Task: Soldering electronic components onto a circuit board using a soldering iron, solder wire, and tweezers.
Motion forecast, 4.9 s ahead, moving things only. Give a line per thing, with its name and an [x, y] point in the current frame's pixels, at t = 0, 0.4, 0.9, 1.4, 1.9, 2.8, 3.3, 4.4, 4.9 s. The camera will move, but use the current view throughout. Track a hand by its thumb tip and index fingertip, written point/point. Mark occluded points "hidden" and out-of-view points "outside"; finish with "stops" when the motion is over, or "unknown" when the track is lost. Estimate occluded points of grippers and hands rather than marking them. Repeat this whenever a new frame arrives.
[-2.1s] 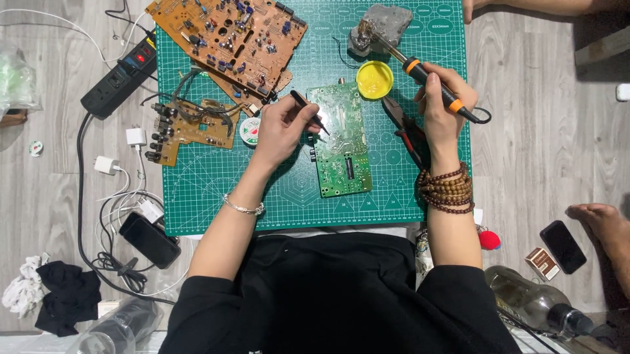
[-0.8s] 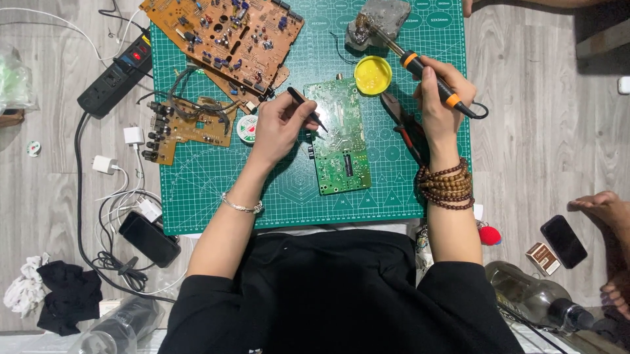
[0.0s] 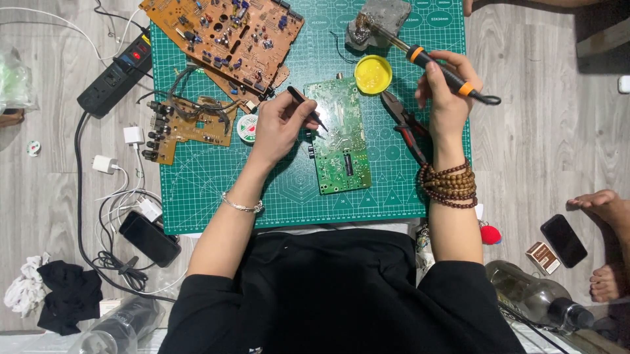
right hand: [431, 65]/[433, 55] [436, 61]/[440, 53] [437, 59]/[434, 74] [432, 63]/[433, 66] [436, 61]/[437, 58] [441, 61]/[436, 57] [429, 69]/[433, 59] [425, 66]/[429, 47] [424, 63]/[425, 64]

